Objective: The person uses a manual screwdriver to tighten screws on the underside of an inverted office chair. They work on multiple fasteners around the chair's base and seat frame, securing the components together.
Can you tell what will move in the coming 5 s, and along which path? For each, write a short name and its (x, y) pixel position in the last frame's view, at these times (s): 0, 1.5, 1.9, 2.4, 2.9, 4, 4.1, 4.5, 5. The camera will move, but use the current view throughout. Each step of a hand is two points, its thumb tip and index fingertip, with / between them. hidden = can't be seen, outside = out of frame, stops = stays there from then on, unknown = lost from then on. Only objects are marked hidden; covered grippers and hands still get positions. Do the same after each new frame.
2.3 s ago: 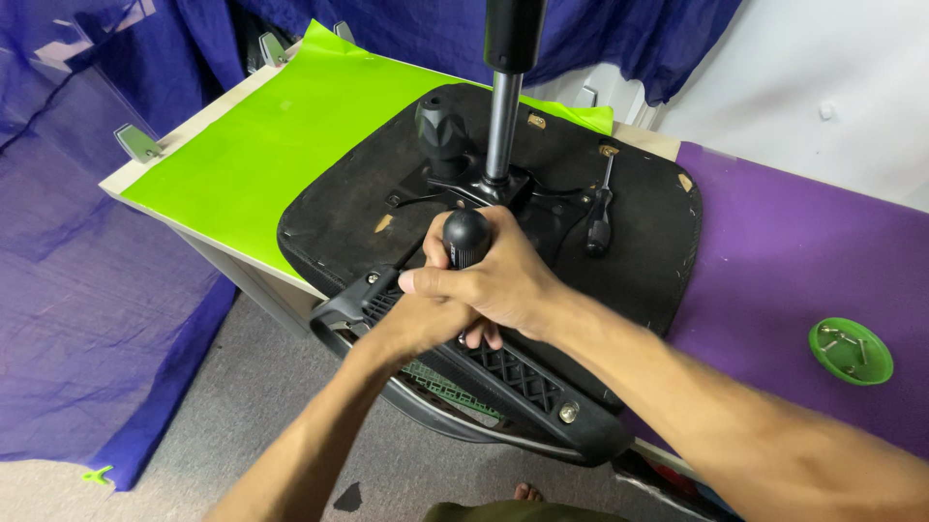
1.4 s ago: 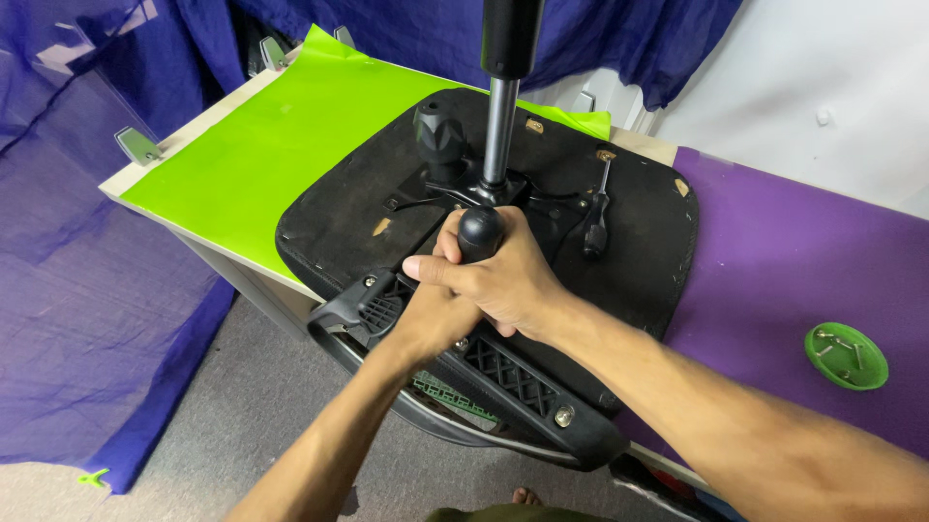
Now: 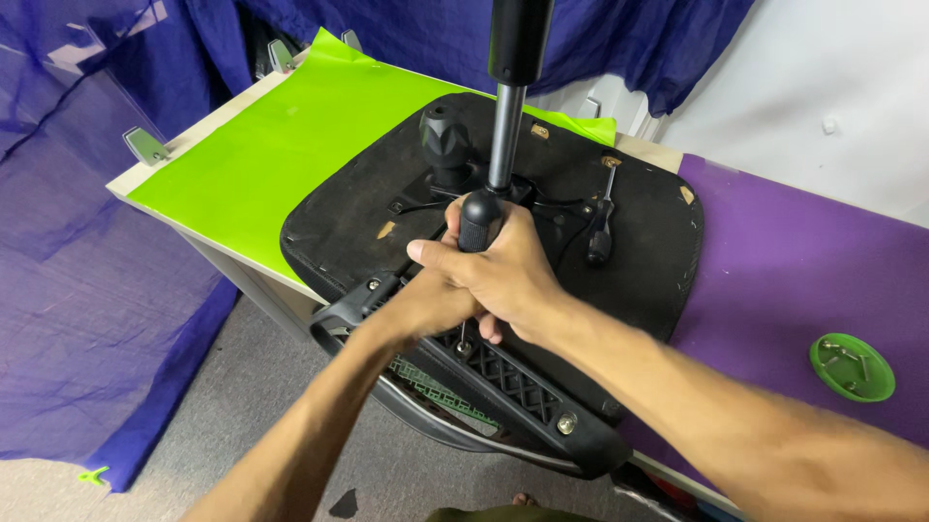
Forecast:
large black screwdriver: (475, 242) (482, 247) (470, 258) (467, 227) (465, 242) (445, 247) (446, 248) (451, 248) (451, 241)
left hand: (497, 288)/(495, 256) (508, 285)/(518, 286) (504, 296)/(519, 308) (499, 270)/(496, 264) (482, 292)/(490, 286) (471, 279)/(469, 273) (468, 283)/(461, 283) (481, 291)/(469, 288) (477, 281)/(471, 284)
right hand: (421, 251)/(465, 249) (425, 269)/(478, 271) (411, 306)/(454, 287) (433, 242)/(441, 210) (431, 264)/(446, 245) (433, 269)/(425, 197) (434, 271)/(424, 197) (429, 275)/(433, 226) (422, 266)/(431, 207)

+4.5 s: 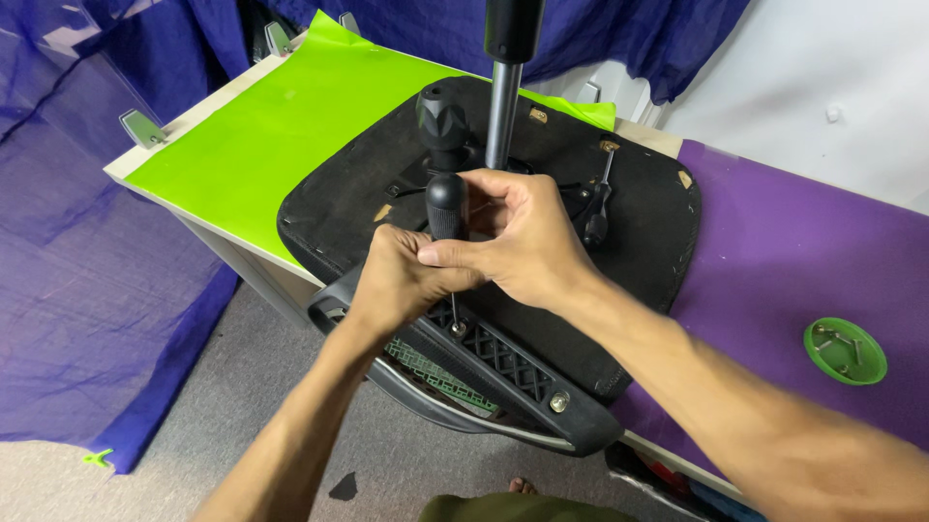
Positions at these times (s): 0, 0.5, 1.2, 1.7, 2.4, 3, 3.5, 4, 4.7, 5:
left hand: (479, 274)/(467, 272) (475, 265)/(469, 267) (474, 260)/(454, 284) (481, 268)/(483, 258) (471, 262)/(455, 284) (490, 269)/(482, 267) (493, 276)/(480, 258) (485, 265)/(483, 264) (491, 268)/(484, 265) (497, 281)/(478, 267)
right hand: (426, 256)/(431, 208) (419, 248)/(429, 189) (424, 233)/(438, 209) (432, 242)/(421, 187) (423, 242)/(428, 200) (439, 245)/(420, 195) (450, 250)/(427, 196) (433, 241)/(439, 206) (429, 246)/(448, 208) (449, 249)/(432, 198)

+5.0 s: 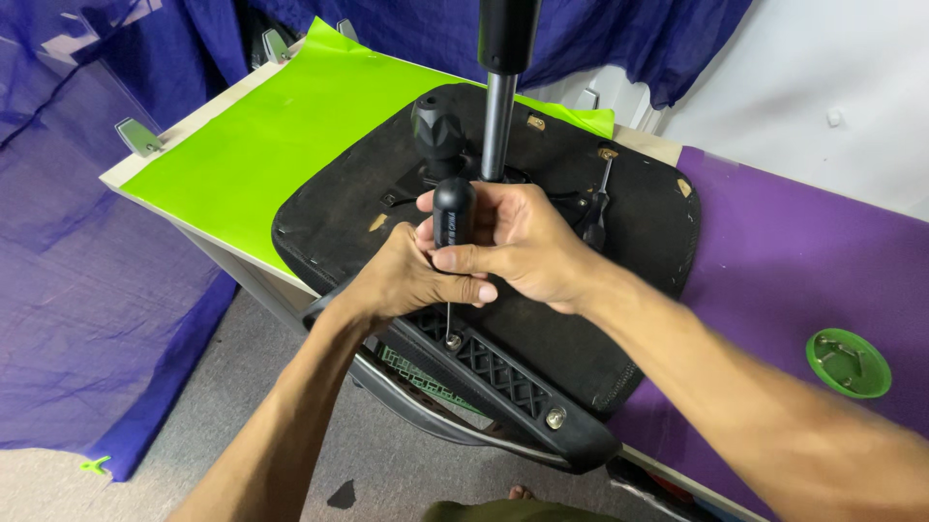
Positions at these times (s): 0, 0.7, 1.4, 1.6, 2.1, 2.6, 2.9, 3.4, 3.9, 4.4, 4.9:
large black screwdriver: (453, 239) (472, 233) (466, 240) (467, 235) (475, 239) (486, 232) (483, 239) (463, 229) (397, 217) (443, 260) (451, 280)
left hand: (490, 292)/(472, 277) (489, 271)/(475, 260) (467, 274)/(437, 286) (488, 281)/(471, 272) (494, 294)/(478, 273) (502, 292)/(491, 265) (497, 273)/(485, 262) (485, 261)/(481, 258) (443, 227)/(433, 227) (469, 276)/(447, 295) (439, 317)/(435, 299)
right hand: (440, 261)/(424, 208) (415, 228)/(448, 219) (403, 265)/(436, 208) (407, 241)/(443, 232) (420, 268)/(441, 250) (421, 247)/(473, 244) (432, 246)/(458, 216) (439, 249)/(453, 184) (439, 338)/(450, 323) (459, 351)/(481, 334) (475, 342)/(478, 337)

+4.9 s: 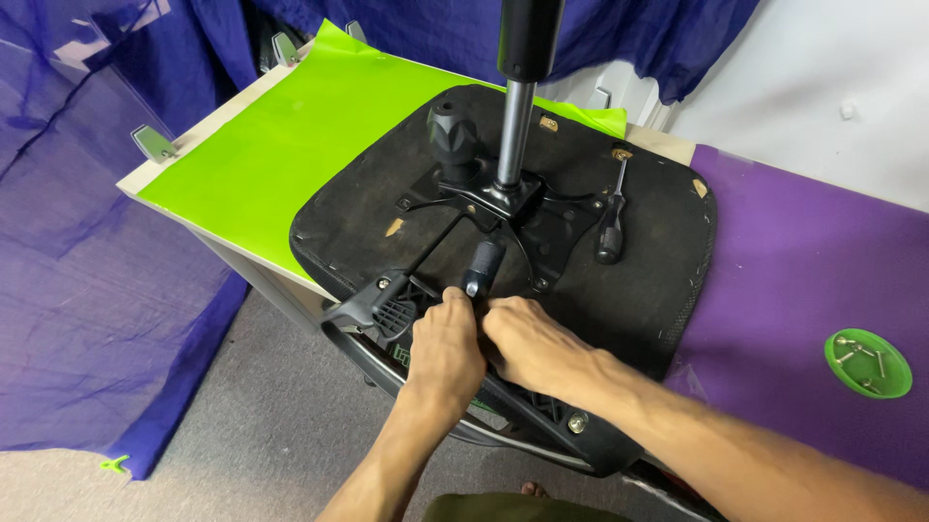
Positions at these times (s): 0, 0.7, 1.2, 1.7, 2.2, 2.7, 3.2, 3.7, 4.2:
large black screwdriver: (475, 287) (491, 279) (488, 283) (495, 280) (476, 283) (489, 283) (480, 281) (480, 286) (481, 277)
left hand: (463, 325)/(459, 306) (463, 318)/(469, 305) (469, 321)/(469, 309) (473, 322)/(471, 311) (473, 327)/(468, 315) (471, 326)/(471, 314) (466, 339)/(464, 315) (463, 335)/(457, 311) (490, 329)/(471, 299)
right hand: (501, 350)/(503, 345) (497, 354)/(504, 332) (488, 351)/(501, 335) (473, 357)/(500, 341) (490, 343)/(504, 333) (492, 338)/(503, 347) (482, 351)/(496, 336) (496, 337)/(484, 343) (509, 334)/(505, 322)

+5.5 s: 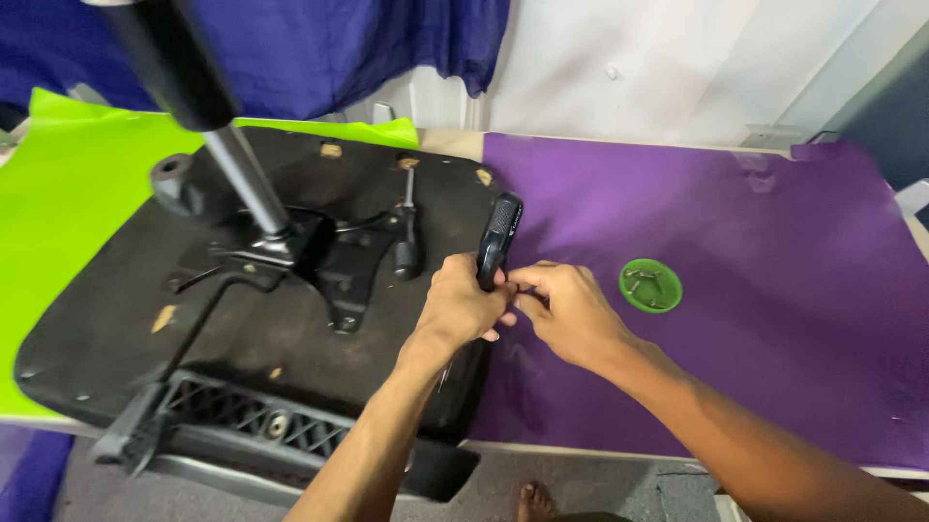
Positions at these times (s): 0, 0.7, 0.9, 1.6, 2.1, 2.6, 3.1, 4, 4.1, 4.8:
large black screwdriver: (485, 276) (521, 270) (524, 273) (530, 263) (545, 253) (551, 248) (553, 251) (567, 274) (573, 283) (570, 325)
silver armrest screw: (514, 291) (559, 284) (569, 282) hidden hidden hidden hidden hidden hidden hidden
left hand: (511, 285)/(500, 289) (549, 283)/(540, 282) (554, 287)/(547, 286) (553, 280)/(547, 271) (566, 287)/(556, 266) (559, 292)/(551, 277) (567, 289)/(573, 277) (564, 315)/(575, 287) (579, 326)/(581, 298) (585, 373)/(561, 360)
right hand: (520, 298)/(505, 281) (560, 282)/(556, 271) (570, 284)/(569, 271) (555, 229)/(547, 231) (529, 247)/(541, 226) (532, 246)/(548, 225) (535, 250)/(548, 228) (544, 287)/(551, 251) (549, 304)/(553, 266) (550, 360)/(553, 316)

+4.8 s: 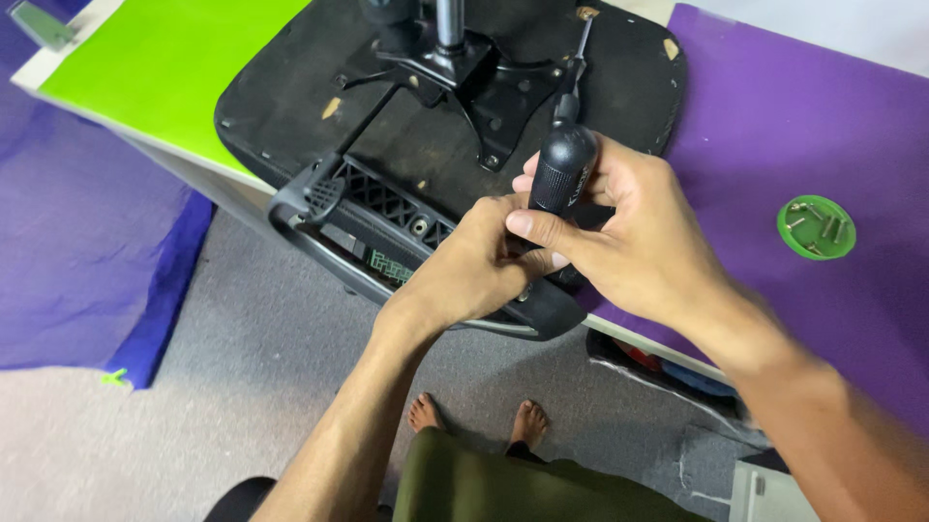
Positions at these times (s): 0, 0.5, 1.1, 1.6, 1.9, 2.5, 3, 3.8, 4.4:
large black screwdriver: (552, 200) (552, 218) (546, 212) (553, 199) (613, 217) (641, 188) (454, 118) (268, 37) (247, 57)
left hand: (559, 259)/(539, 245) (540, 277)/(585, 248) (552, 260)/(562, 236) (533, 296)/(550, 221) (494, 341)/(524, 246) (432, 230)/(422, 228) (332, 200)/(331, 212) (239, 109)/(245, 84) (312, 132)/(308, 123)
right hand: (515, 226)/(531, 180) (514, 240)/(528, 188) (510, 226)/(525, 179) (523, 205)/(548, 169) (607, 186)/(634, 167) (598, 124)/(623, 133) (431, 87)/(440, 63) (226, 14)/outside (204, 43)/(233, 6)

